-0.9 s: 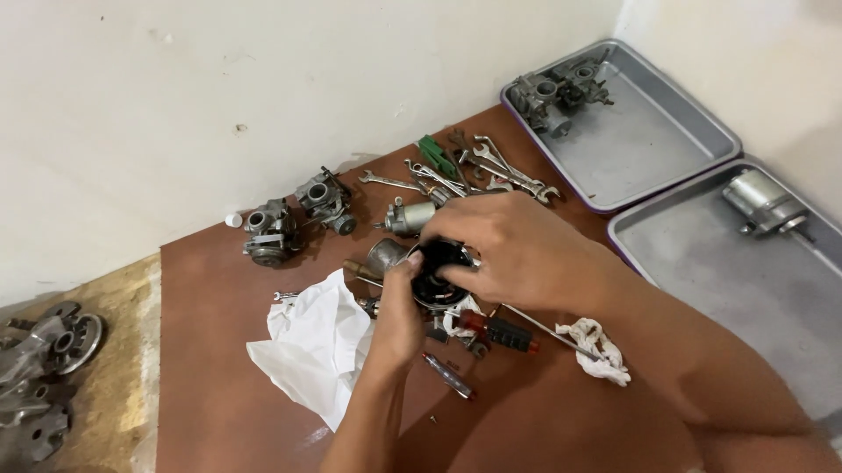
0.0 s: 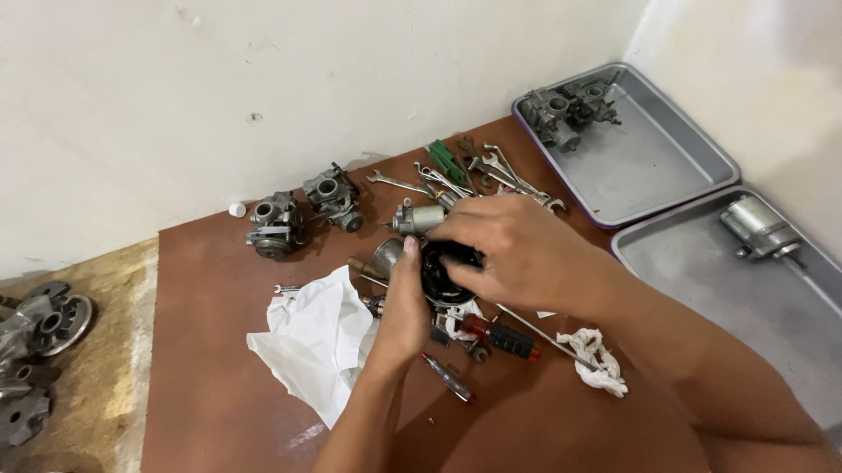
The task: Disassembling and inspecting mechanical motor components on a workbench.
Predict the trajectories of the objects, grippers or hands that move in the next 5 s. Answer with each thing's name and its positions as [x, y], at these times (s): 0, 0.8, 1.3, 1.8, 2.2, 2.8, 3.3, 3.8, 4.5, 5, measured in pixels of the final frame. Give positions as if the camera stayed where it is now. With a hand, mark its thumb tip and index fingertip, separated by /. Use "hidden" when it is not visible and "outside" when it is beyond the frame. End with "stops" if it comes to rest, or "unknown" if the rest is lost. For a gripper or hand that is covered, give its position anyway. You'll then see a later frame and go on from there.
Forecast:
round metal motor end cap with black brush holder: [446, 271] [427, 269] [276, 247] [203, 259] [205, 261] [185, 261] [170, 272] [253, 263] [280, 259] [293, 256]
motor armature with copper windings: [372, 305] [372, 305] [372, 305] [372, 305] [372, 305] [372, 305] [371, 313] [379, 318] [329, 313] [327, 308]
left hand: [409, 243]/[453, 246] [375, 217]/[431, 250] [187, 239]/[266, 229] [125, 265]/[209, 263] [131, 268]/[204, 250] [109, 280]/[121, 248] [89, 287]/[179, 262] [168, 269]/[230, 225] [219, 271]/[305, 248] [229, 263]/[305, 243]
right hand: [448, 260]/[436, 240] [476, 258]/[445, 232] [467, 241]/[458, 226] [496, 217]/[491, 205] [459, 214]/[459, 193] [434, 230]/[432, 203] [392, 324]/[398, 298] [395, 330]/[401, 301] [389, 316]/[404, 270] [390, 314]/[397, 265]

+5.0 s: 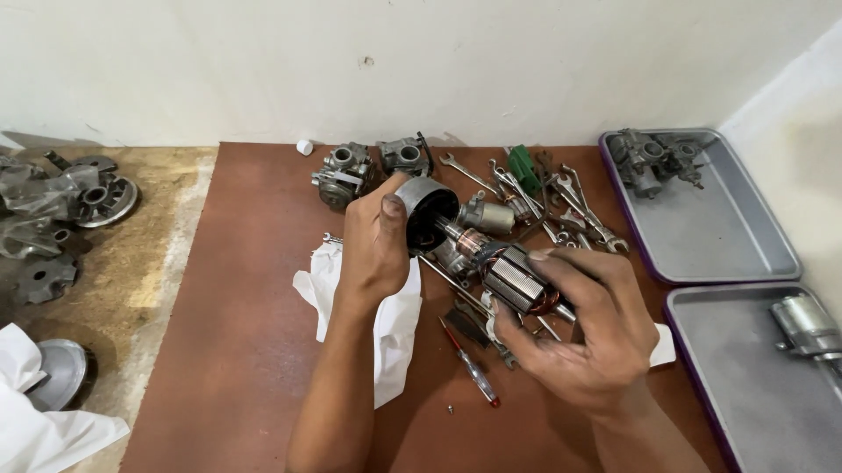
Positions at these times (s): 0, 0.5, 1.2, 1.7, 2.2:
round metal motor end cap with black brush holder: [425, 213] [432, 214] [443, 219] [453, 225] [466, 228]
motor armature with copper windings: [509, 273] [499, 275] [496, 274] [494, 266] [512, 268]
left hand: [389, 198]/[421, 204] [394, 203]/[431, 206] [415, 209]/[438, 205] [433, 223]/[446, 215] [417, 219]/[475, 212]
right hand: [501, 299]/[542, 255] [493, 299]/[527, 256] [490, 298]/[518, 252] [485, 289]/[521, 241] [492, 284]/[536, 239]

